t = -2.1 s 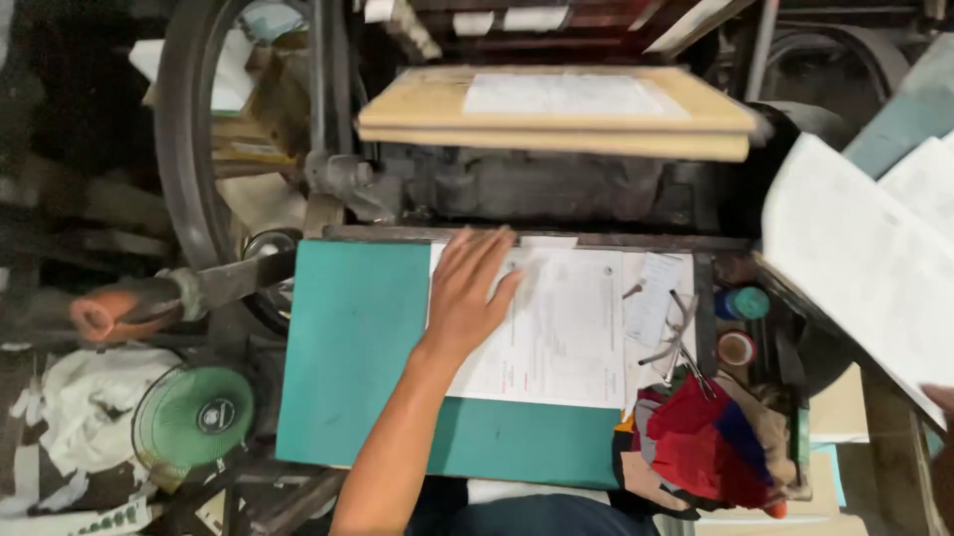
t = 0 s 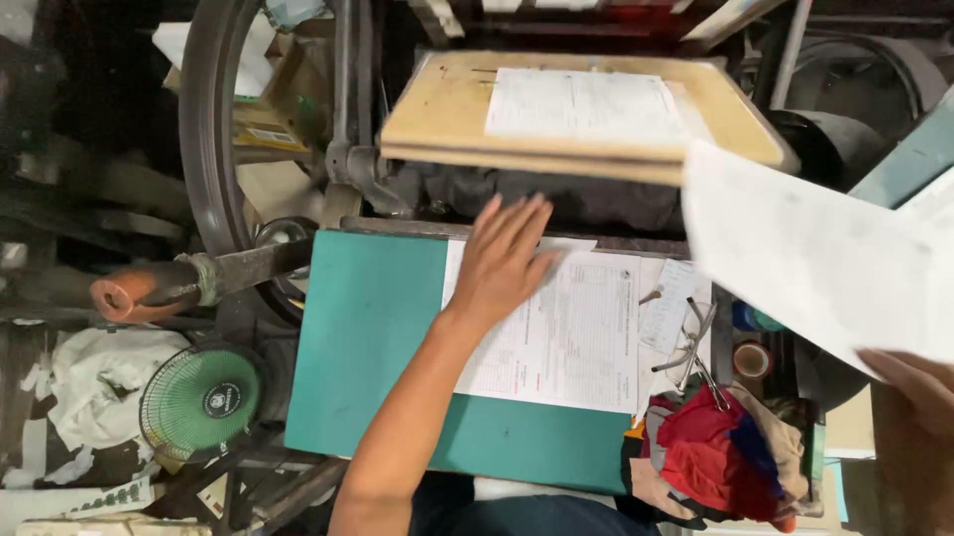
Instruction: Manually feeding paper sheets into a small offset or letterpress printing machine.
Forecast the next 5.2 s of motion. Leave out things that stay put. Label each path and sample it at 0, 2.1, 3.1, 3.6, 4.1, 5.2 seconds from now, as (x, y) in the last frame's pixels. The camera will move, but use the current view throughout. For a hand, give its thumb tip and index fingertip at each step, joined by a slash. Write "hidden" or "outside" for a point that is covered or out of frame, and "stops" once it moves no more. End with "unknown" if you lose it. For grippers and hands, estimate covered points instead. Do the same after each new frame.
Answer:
white printed form sheet: (827, 268) (545, 322) (545, 322) (545, 322) (545, 322) hidden
white printed form sheet: hidden (793, 262) hidden hidden (545, 321) (545, 321)
white printed form sheet: hidden hidden hidden (871, 282) (803, 264) hidden
left hand: (558, 252)/(546, 205) (556, 238)/(537, 187) (485, 398)/(457, 343) (484, 390)/(455, 332) (551, 253)/(534, 207) (482, 399)/(450, 344)
right hand: (898, 369)/(889, 364) (826, 338)/(818, 335) (723, 289)/(739, 265) unknown

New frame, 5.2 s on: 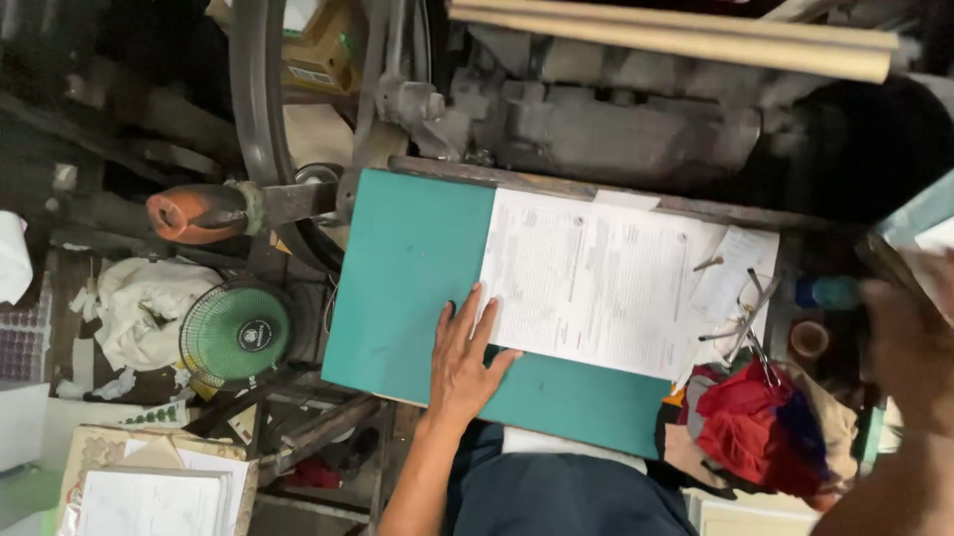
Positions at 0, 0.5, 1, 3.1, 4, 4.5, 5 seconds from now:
white printed form sheet: hidden outside (866, 215) (603, 279) stops
white printed form sheet: hidden hidden hidden (822, 177) hidden hidden (679, 55)
white printed form sheet: hidden hidden hidden hidden hidden outside (882, 224)
left hand: (521, 360)/(492, 303) (527, 350)/(493, 287) (631, 195)/(621, 136) (623, 167)/(607, 90) (533, 361)/(500, 298) (531, 344)/(500, 282) (639, 183)/(631, 119)

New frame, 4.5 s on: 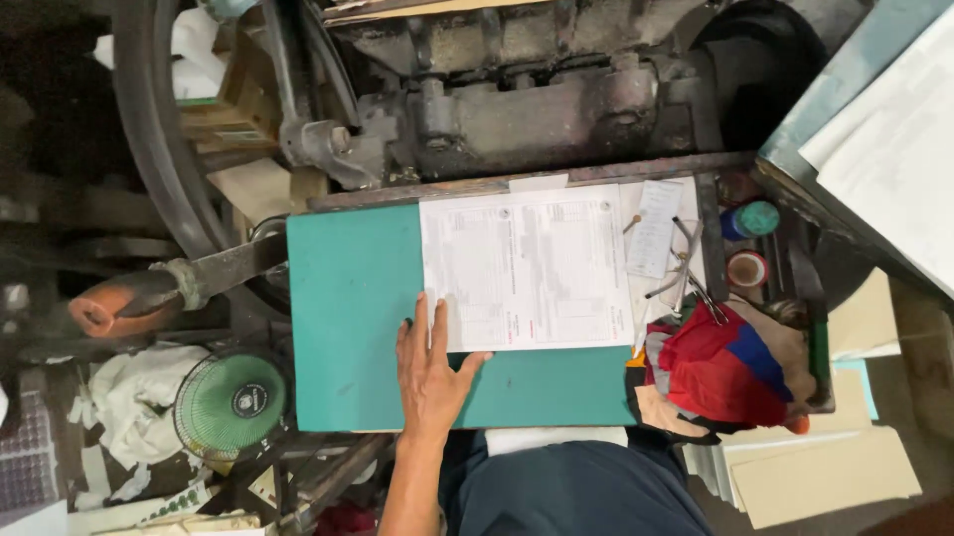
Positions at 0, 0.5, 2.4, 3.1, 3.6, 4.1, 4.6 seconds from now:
white printed form sheet: (902, 149) (775, 162) hidden (513, 250) (521, 283) stops
white printed form sheet: hidden hidden hidden (545, 75) hidden hidden (523, 278)
white printed form sheet: hidden hidden hidden (889, 159) (889, 159) outside (780, 155)
left hand: (484, 354)/(437, 303) (538, 178)/(510, 121) (498, 261)/(469, 224) (430, 319)/(440, 296) (483, 361)/(442, 320) (484, 358)/(432, 311) (528, 184)/(488, 124)

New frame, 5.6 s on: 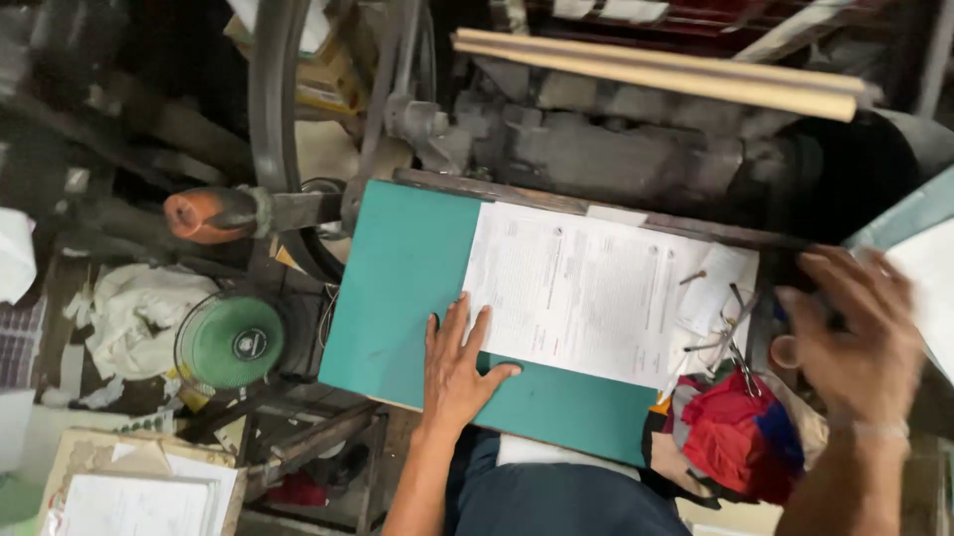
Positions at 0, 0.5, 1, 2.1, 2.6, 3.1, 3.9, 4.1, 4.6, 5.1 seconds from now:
white printed form sheet: hidden hidden (855, 244) hidden hidden (635, 83) (555, 297) (566, 293) stops
white printed form sheet: hidden hidden hidden hidden outside (803, 198) (622, 106) (639, 69) stops
white printed form sheet: hidden hidden hidden hidden hidden hidden (896, 279) (896, 279) outside (951, 296)
left hand: (517, 371)/(483, 308) (520, 355)/(493, 295) (574, 226)/(559, 179) (505, 363)/(478, 309) (508, 354)/(479, 294) (571, 227)/(554, 180) (473, 347)/(471, 318) (501, 369)/(466, 307) (494, 360)/(470, 297) (558, 251)/(547, 213)

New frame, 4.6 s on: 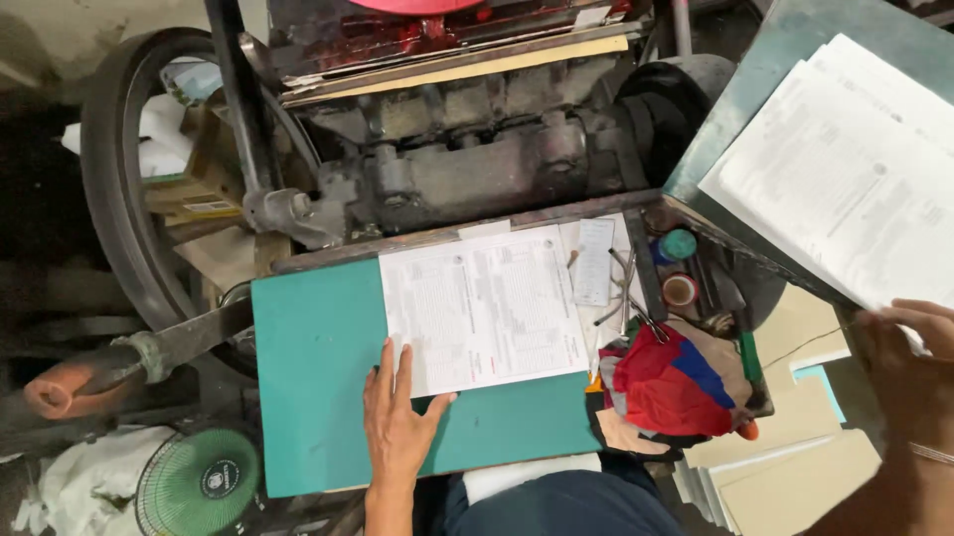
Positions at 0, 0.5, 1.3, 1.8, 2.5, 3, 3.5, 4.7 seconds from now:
white printed form sheet: (467, 96) (467, 96) (470, 318) (492, 318) (492, 318) (492, 318) hidden hidden
white printed form sheet: (842, 186) (812, 190) (489, 128) hidden hidden (494, 204) (504, 310) (504, 310)
white printed form sheet: hidden hidden hidden (842, 185) (774, 210) (518, 134) (498, 297) (498, 297)
left hand: (452, 398)/(405, 348) (465, 277)/(440, 248) (418, 397)/(411, 373) (465, 399)/(421, 353) (460, 297)/(440, 270) (424, 255)/(429, 238) (448, 405)/(397, 367) (490, 232)/(459, 191)
right hand: (863, 318)/(891, 322) (819, 268)/(817, 261) (545, 135)/(526, 126) (838, 312)/(844, 302) (796, 308)/(795, 275) (590, 156)/(574, 161) (544, 208)/(531, 185) (828, 326)/(817, 266)

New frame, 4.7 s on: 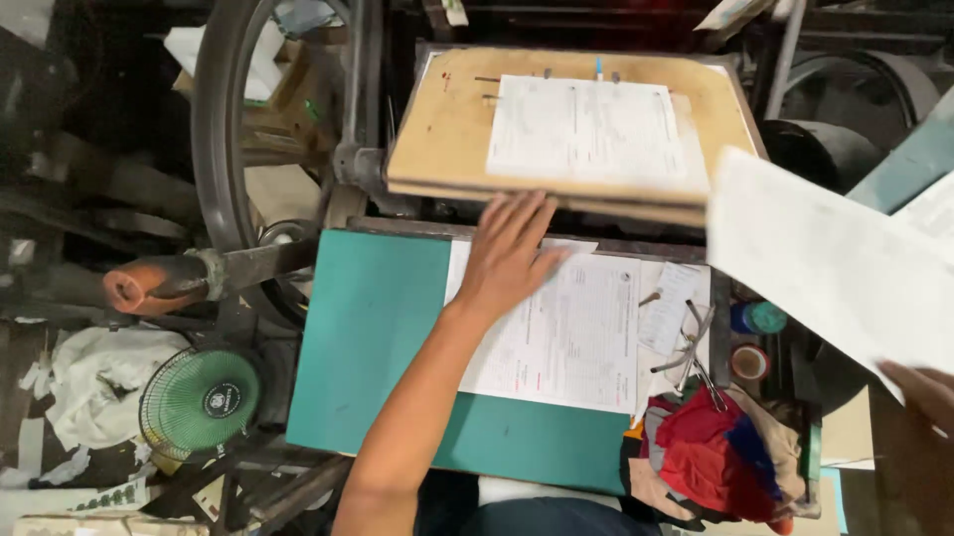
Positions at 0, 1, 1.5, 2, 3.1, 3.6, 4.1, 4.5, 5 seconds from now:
white printed form sheet: (838, 268) hidden hidden (547, 316) (547, 316) (547, 316) (547, 316) (547, 316) hidden
white printed form sheet: hidden (860, 285) (825, 262) (794, 241) hidden hidden (587, 169) (547, 246) (539, 327)
white printed form sheet: hidden hidden hidden hidden hidden hidden (769, 253) (595, 153) hidden
left hand: (566, 250)/(547, 201) (491, 398)/(451, 341) (491, 378)/(455, 314) (577, 216)/(558, 155) (485, 395)/(457, 338) (475, 369)/(438, 310) (564, 221)/(550, 169) (453, 290)/(471, 272) (491, 409)/(451, 347)
right hand: (875, 440)/(881, 377) (736, 298)/(747, 262) unknown

